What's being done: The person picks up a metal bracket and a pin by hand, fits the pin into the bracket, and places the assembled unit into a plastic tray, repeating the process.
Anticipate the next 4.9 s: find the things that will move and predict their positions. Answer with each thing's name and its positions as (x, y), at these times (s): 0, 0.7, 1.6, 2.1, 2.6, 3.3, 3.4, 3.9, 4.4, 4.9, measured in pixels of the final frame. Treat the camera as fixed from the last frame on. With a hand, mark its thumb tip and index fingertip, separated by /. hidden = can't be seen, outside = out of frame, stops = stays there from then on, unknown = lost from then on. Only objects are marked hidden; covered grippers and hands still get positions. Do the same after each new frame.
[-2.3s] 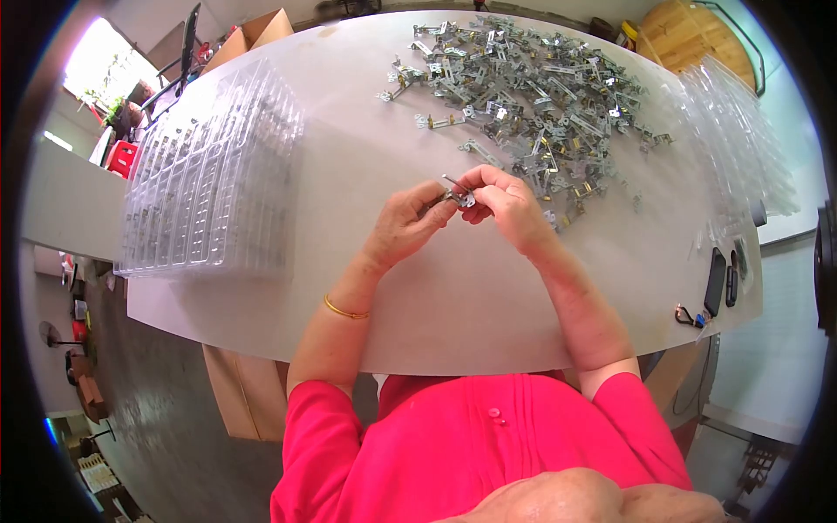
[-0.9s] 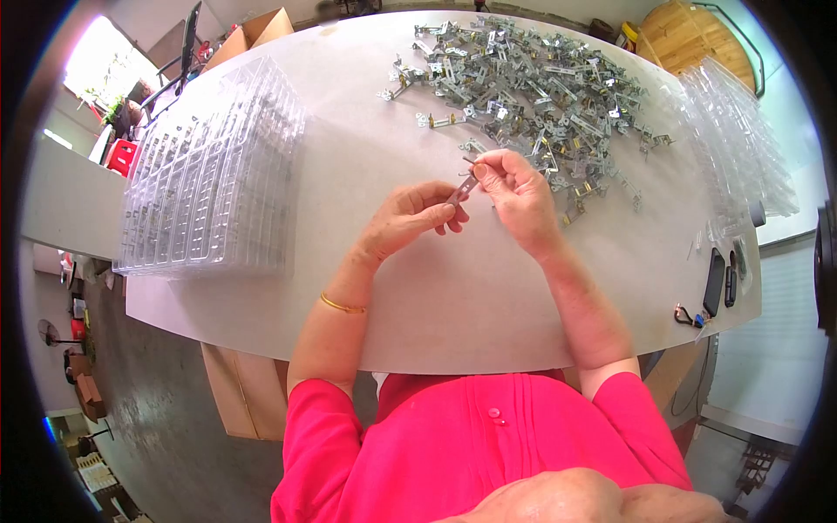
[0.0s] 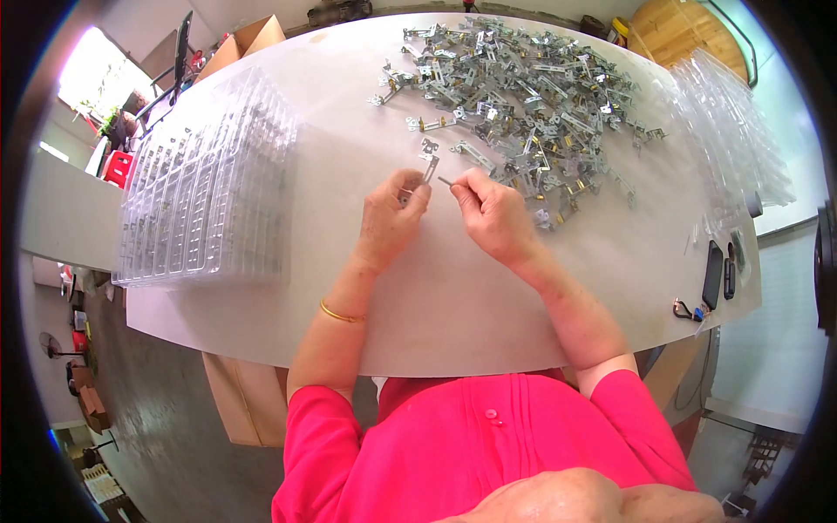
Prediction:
thin metal pin: (446, 182) (428, 208) (431, 208) (430, 209) (427, 210) (413, 255) (415, 255) (430, 220) (440, 193) (434, 194)
silver metal bracket: (428, 171) (410, 180) (174, 168) (167, 212) hidden hidden hidden hidden hidden hidden
silver metal bracket: (473, 156) (473, 156) (473, 156) (473, 156) (473, 156) (442, 158) (438, 159) (417, 161) (423, 188) (425, 200)
left hand: (426, 190)/(422, 182) (409, 185)/(399, 181) (174, 189)/(171, 187) (166, 212)/(164, 223) (170, 211)/(164, 219) (472, 154)/(480, 149) (478, 159)/(486, 154) (412, 164)/(411, 163) (413, 190)/(417, 193) (419, 203)/(415, 203)
right hand: (456, 191)/(460, 190) (438, 217)/(439, 216) (438, 215)/(438, 218) (437, 217)/(438, 218) (436, 217)/(437, 218) (431, 258)/(431, 256) (431, 258)/(432, 255) (436, 225)/(434, 222) (447, 204)/(441, 203) (442, 209)/(438, 202)

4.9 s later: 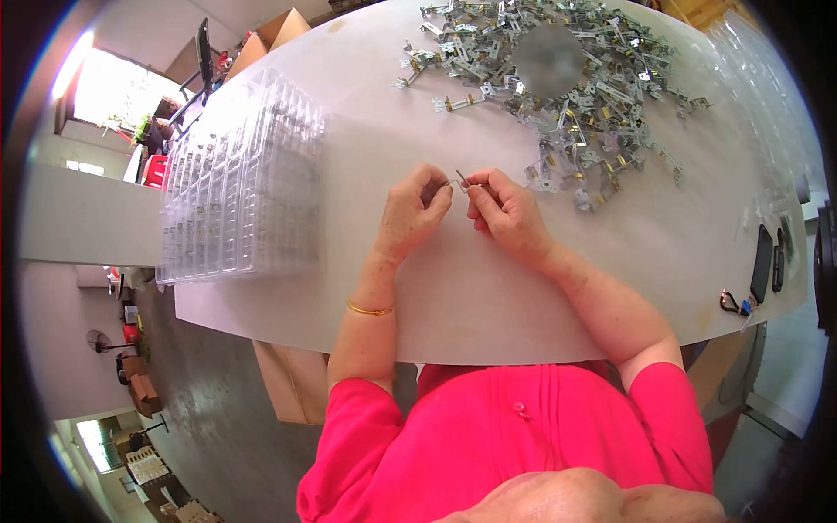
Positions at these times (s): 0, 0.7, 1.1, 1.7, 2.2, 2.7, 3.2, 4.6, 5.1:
thin metal pin: (462, 178) (466, 179) (463, 181) (465, 184) (459, 196) (483, 163) (467, 179) (460, 185) (460, 183)
silver metal bracket: (452, 184) (436, 171) (442, 178) (456, 201) (451, 192) (448, 175) (432, 181) (445, 182) (449, 187)
left hand: (447, 187)/(443, 188) (426, 174)/(429, 178) (436, 182)/(434, 185) (444, 202)/(440, 203) (442, 191)/(439, 199) (417, 172)/(440, 160) (429, 173)/(442, 185) (440, 179)/(444, 199) (448, 187)/(448, 205)
right hand: (470, 193)/(467, 186) (471, 188)/(472, 192) (471, 189)/(471, 191) (473, 190)/(463, 194) (469, 205)/(471, 202) (486, 173)/(479, 175) (470, 189)/(470, 191) stops

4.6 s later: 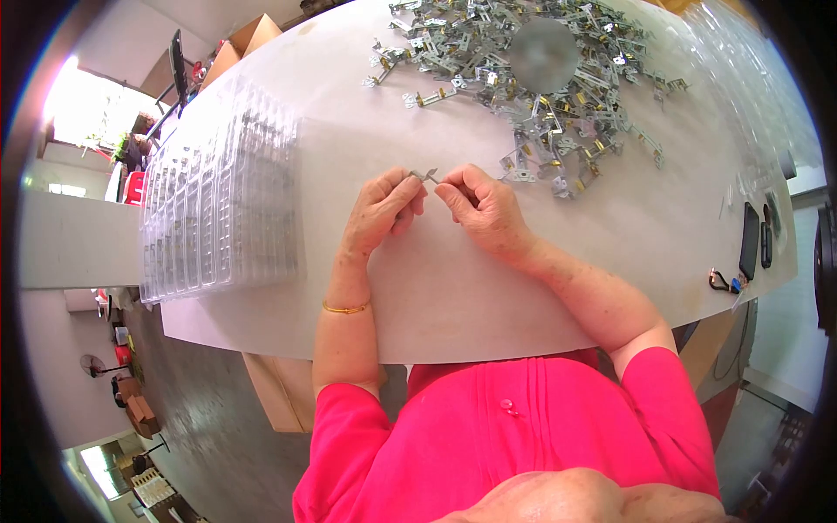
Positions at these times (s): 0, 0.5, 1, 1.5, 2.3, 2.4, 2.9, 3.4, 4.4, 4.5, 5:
thin metal pin: (434, 180) (434, 179) (436, 181) (436, 175) (434, 179) (435, 178) (439, 171) (448, 158) (440, 174) stops
silver metal bracket: (418, 179) (423, 184) (423, 195) (408, 182) (431, 196) (433, 199) (425, 190) (429, 165) (419, 160) (419, 163) (408, 165)
left hand: (413, 176)/(419, 196) (422, 184)/(424, 202) (434, 196)/(431, 204) (405, 175)/(414, 193) (435, 202)/(433, 208) (437, 207)/(434, 210) (435, 197)/(427, 195) (419, 187)/(425, 184) (414, 177)/(409, 176) (414, 177)/(408, 178) (405, 173)/(392, 173)
right hand: (441, 191)/(447, 192) (445, 186)/(449, 182) (447, 187)/(447, 184) (443, 186)/(445, 188) (448, 182)/(439, 187) (444, 185)/(440, 187) (449, 176)/(445, 179) (455, 168)/(453, 166) (449, 184)/(450, 189) stops

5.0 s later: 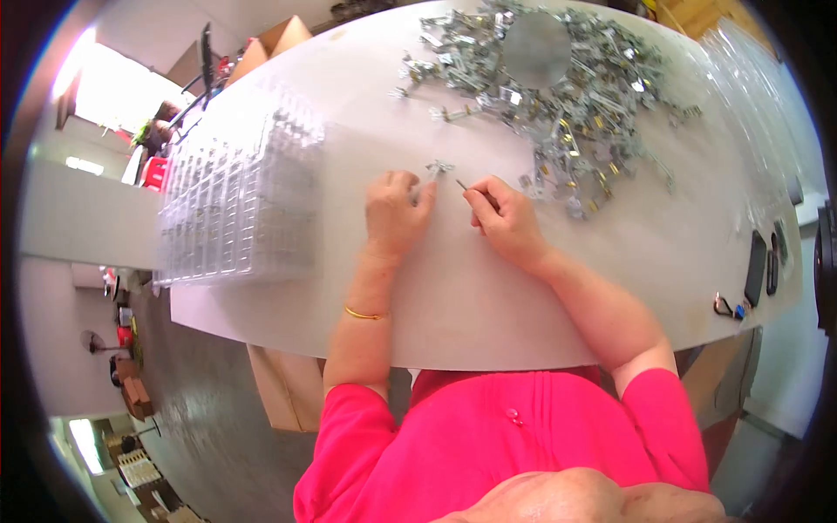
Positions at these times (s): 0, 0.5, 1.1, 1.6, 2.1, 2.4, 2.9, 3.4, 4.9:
silver metal bracket: (430, 177) (420, 167) (196, 141) (215, 136) hidden hidden hidden hidden hidden
silver metal bracket: (458, 114) (458, 114) (458, 114) (458, 114) (458, 114) (458, 114) (472, 108) (447, 167) (453, 176)
left hand: (427, 184)/(414, 183) (419, 176)/(411, 178) (199, 144)/(199, 154) (215, 138)/(209, 148) (218, 135)/(211, 142) (319, 84)/(311, 85) (462, 116)/(454, 109) (431, 166)/(427, 155) (453, 195)/(446, 178)

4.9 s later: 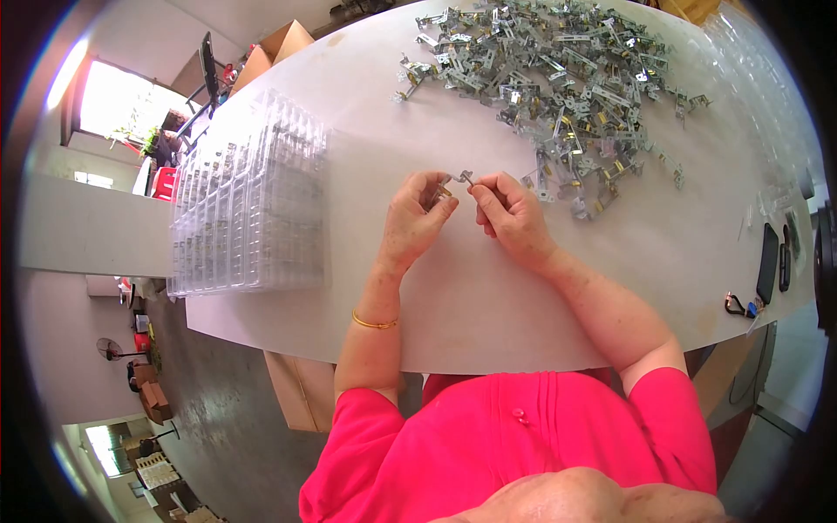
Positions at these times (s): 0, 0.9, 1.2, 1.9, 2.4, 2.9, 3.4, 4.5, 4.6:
thin metal pin: (469, 183) (465, 192) (479, 177) (464, 189) (465, 189) (466, 197) (478, 176) (451, 200) (451, 200)
silver metal bracket: (452, 182) (454, 200) (438, 190) (438, 190) (444, 205) (437, 205) (443, 198) stops
left hand: (454, 201)/(447, 183) (443, 209)/(453, 192) (443, 207)/(440, 187) (438, 207)/(437, 185) (437, 214)/(448, 194) (441, 220)/(444, 200) (406, 186)/(430, 175) (437, 197)/(443, 211) (436, 196)/(442, 210)
right hand: (476, 191)/(473, 196) (471, 199)/(472, 195) (478, 192)/(480, 193) (471, 196)/(471, 197) (470, 195)/(463, 201) (471, 201)/(471, 199) (479, 186)/(474, 189) (459, 208)/(461, 211) (459, 209)/(462, 212)

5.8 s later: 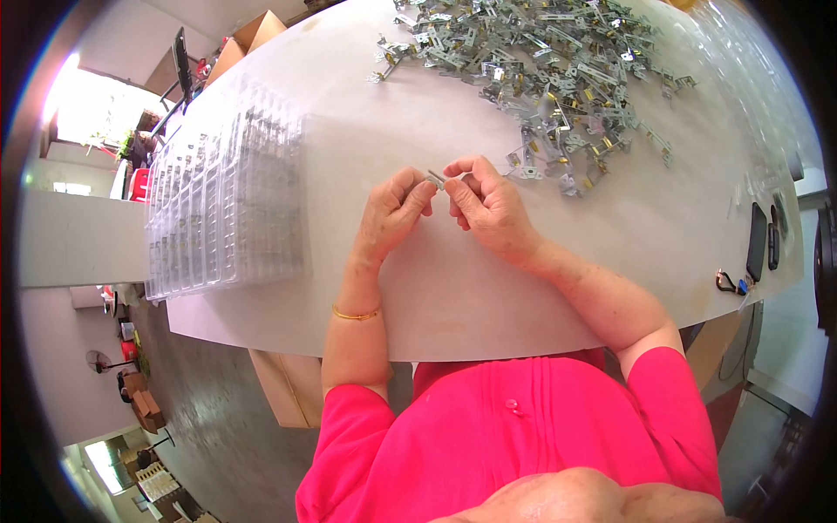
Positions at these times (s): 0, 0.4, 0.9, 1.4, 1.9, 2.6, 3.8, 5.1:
thin metal pin: (437, 177) (452, 159) (442, 173) (437, 171) (446, 166) (453, 156) (444, 169) (446, 169)
silver metal bracket: (430, 184) (444, 193) (414, 180) (436, 188) (444, 199) (441, 180) (424, 163) (384, 153)
left hand: (431, 184)/(429, 196) (441, 193)/(439, 203) (408, 168)/(419, 190) (429, 188)/(429, 199) (448, 206)/(435, 204) (423, 192)/(429, 191) (415, 171)/(411, 174) (380, 166)/(371, 169)
right hand: (449, 185)/(449, 181) (460, 172)/(461, 173) (449, 183)/(451, 187) (457, 180)/(447, 181) (451, 175)/(448, 174) (461, 161)/(455, 162) (455, 180)/(456, 181) (455, 180)/(453, 185)

